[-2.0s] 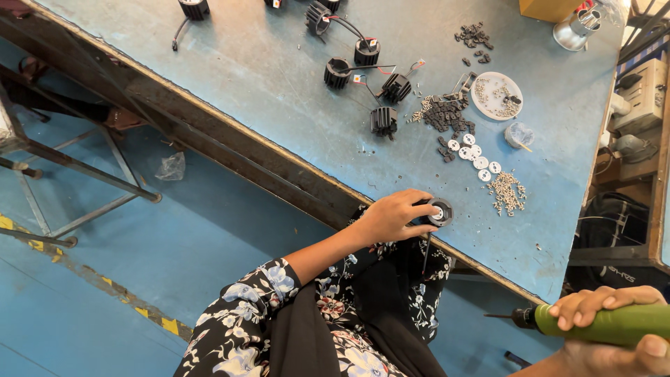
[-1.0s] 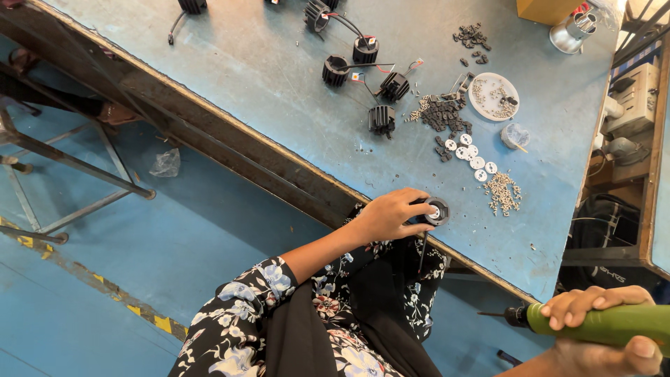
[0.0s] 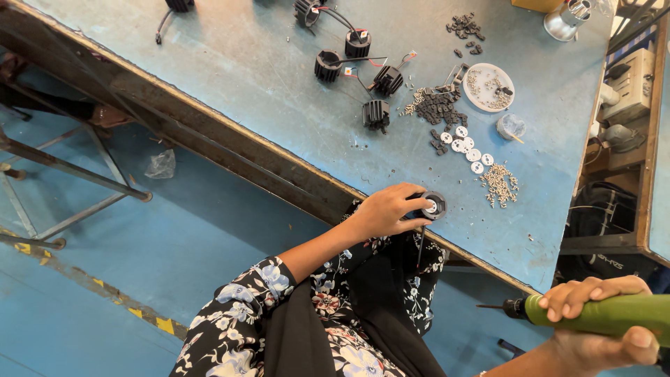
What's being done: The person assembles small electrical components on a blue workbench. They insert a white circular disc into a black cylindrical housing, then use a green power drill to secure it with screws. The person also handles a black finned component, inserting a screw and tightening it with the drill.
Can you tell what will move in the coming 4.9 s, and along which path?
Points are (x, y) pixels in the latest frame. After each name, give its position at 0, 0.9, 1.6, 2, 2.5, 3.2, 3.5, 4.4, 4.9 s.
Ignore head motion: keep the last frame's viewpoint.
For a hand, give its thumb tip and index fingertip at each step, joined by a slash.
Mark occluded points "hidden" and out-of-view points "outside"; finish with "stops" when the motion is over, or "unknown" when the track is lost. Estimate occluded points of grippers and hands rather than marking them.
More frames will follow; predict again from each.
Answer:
green electric screwdriver: (595, 314) (593, 310) (608, 318) (615, 323) (634, 326) (623, 305) (605, 296) (588, 278) (576, 271)
left hand: (425, 225)/(429, 205) (417, 234)/(441, 190) (433, 226)/(418, 198) (460, 221)/(450, 188) (483, 195)/(478, 192) (433, 250)/(438, 259) (433, 251)/(441, 256) (427, 240)/(433, 248) (425, 238)/(430, 246)
right hand: (638, 324)/(589, 307) (614, 332)/(567, 300) (608, 336)/(571, 303) (613, 340)/(575, 306) (627, 342)/(586, 307) outside/(658, 287) outside/(630, 282) outside/(608, 264) (665, 328)/(608, 254)

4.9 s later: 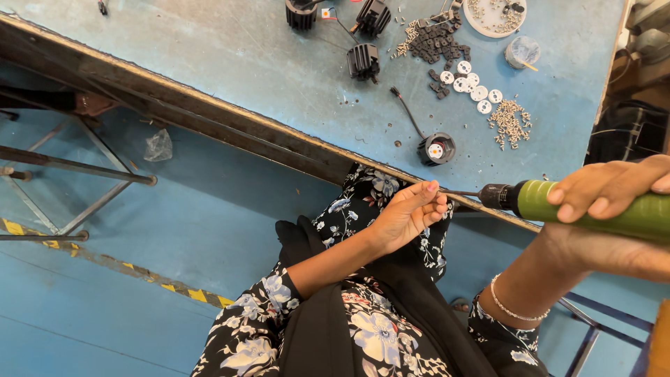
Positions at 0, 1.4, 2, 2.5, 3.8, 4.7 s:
green electric screwdriver: (602, 209) (593, 203) (606, 216) (604, 197) (585, 152) (571, 145)
black finned housing with white disc and wire: (437, 149) (437, 149) (437, 149) (438, 165) stops
small silver screw: (440, 191) (436, 195) (445, 202) (458, 177) (456, 157) (452, 153)
left hand: (429, 185)/(435, 193) (426, 188)/(432, 198) (436, 207)/(442, 191) (419, 184)/(432, 165) (425, 187)/(433, 172) (423, 188)/(431, 169)
right hand: outside/(644, 187) outside/(631, 186) outside/(646, 191) outside/(641, 173) (636, 167)/(581, 139) (586, 151)/(554, 132)

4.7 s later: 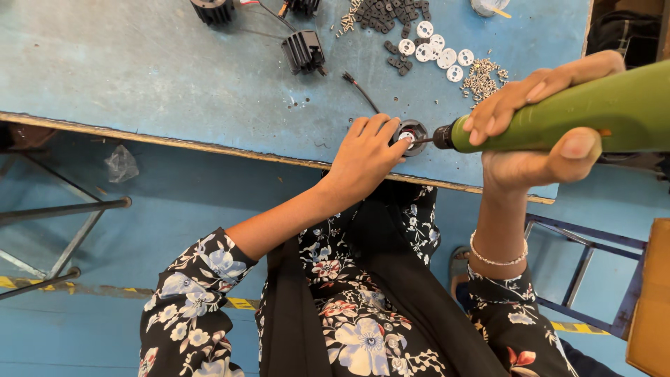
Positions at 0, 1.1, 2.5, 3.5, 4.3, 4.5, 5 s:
green electric screwdriver: (565, 118) (582, 56) (612, 74) (549, 2) (547, 1) (548, 2) (522, 1)
black finned housing with white disc and wire: (409, 137) (407, 125) (388, 117) (377, 117) stops
small silver screw: (415, 142) hidden (422, 154) hidden hidden hidden hidden
left hand: (400, 161)/(405, 138) (406, 151)/(402, 132) (397, 144)/(388, 120) (386, 136)/(375, 113) stops
right hand: (584, 135)/(544, 94) (575, 81)/(533, 55) outside/(590, 59) (532, 27)/(486, 14) (547, 34)/(489, 12) (547, 59)/(480, 19) (523, 53)/(459, 15)

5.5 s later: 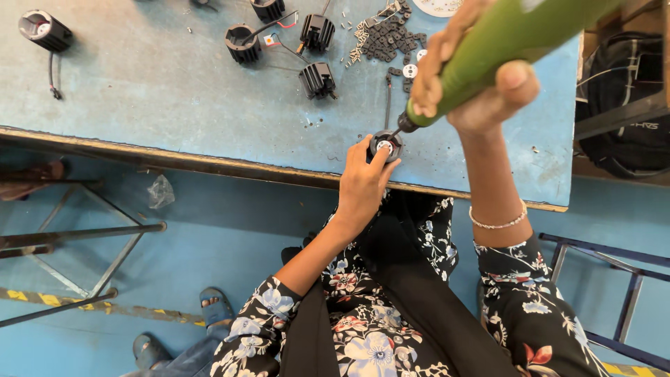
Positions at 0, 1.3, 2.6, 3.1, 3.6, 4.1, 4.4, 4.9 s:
green electric screwdriver: (492, 47) (481, 83) (590, 86) (504, 67) stops
black finned housing with white disc and wire: (384, 148) (390, 147) (387, 150) (421, 194) (442, 207) (418, 205) stops
left hand: (396, 163)/(387, 144) (394, 167)/(389, 146) (390, 169)/(381, 134) (428, 212)/(415, 173) (451, 230)/(435, 190) (394, 202)/(428, 181) (401, 206)/(425, 178) (411, 212)/(413, 174)
right hand: (518, 74)/(455, 54) (508, 95)/(482, 81) outside/(612, 78) (457, 172)/(428, 159) (463, 177)/(447, 175) (455, 205)/(458, 196) (446, 219)/(451, 211) (432, 227)/(440, 222)

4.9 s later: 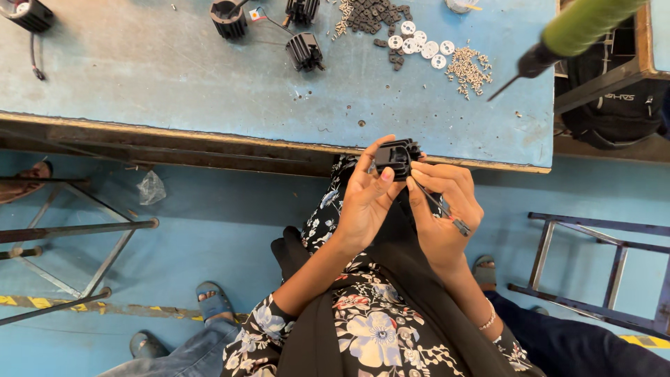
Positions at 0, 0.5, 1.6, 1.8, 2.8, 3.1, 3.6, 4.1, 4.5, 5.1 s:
black finned housing with white disc and wire: (396, 159) (402, 155) (399, 146) (400, 156) (389, 134) (391, 133) stops
left hand: (389, 169)/(391, 137) (424, 166)/(390, 135) (413, 164)/(394, 133) (400, 183)/(393, 139) (388, 151)/(384, 111) (391, 152)/(390, 113) (388, 152)/(397, 122) stops
right hand: (409, 179)/(415, 172) (418, 180)/(423, 175) (405, 168)/(415, 164) (409, 172)/(415, 175) (403, 152)/(403, 145) (404, 142)/(406, 138) (404, 148)/(404, 140) (399, 152)/(400, 144) (402, 144)/(404, 134) (403, 155)/(402, 139)

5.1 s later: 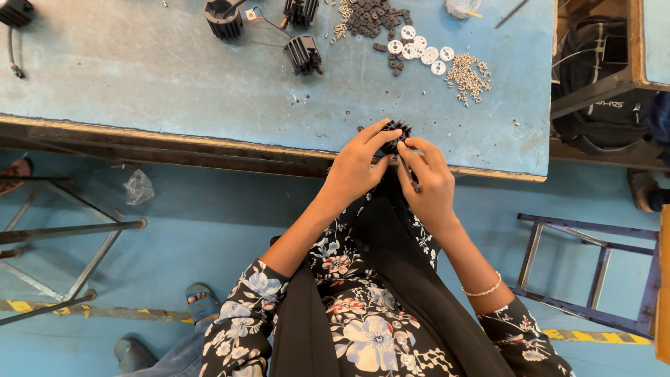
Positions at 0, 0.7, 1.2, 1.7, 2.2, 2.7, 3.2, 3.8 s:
small black plastic clip: hidden (379, 46) (386, 42) (406, 126) (403, 129) (400, 131) (401, 128) hidden
left hand: (391, 159)/(398, 131) (402, 150)/(397, 129) (404, 149)/(399, 125) (402, 151)/(398, 122) (402, 153)/(395, 124) (398, 143)/(397, 127) (398, 128)/(398, 122) (400, 128)/(398, 121)
right hand: (403, 162)/(402, 146) (380, 54)/(379, 43) (388, 46)/(392, 41) (413, 128)/(414, 119) (409, 136)/(409, 133) (405, 141)/(405, 134) (416, 125)/(412, 123) (424, 82)/(430, 79)

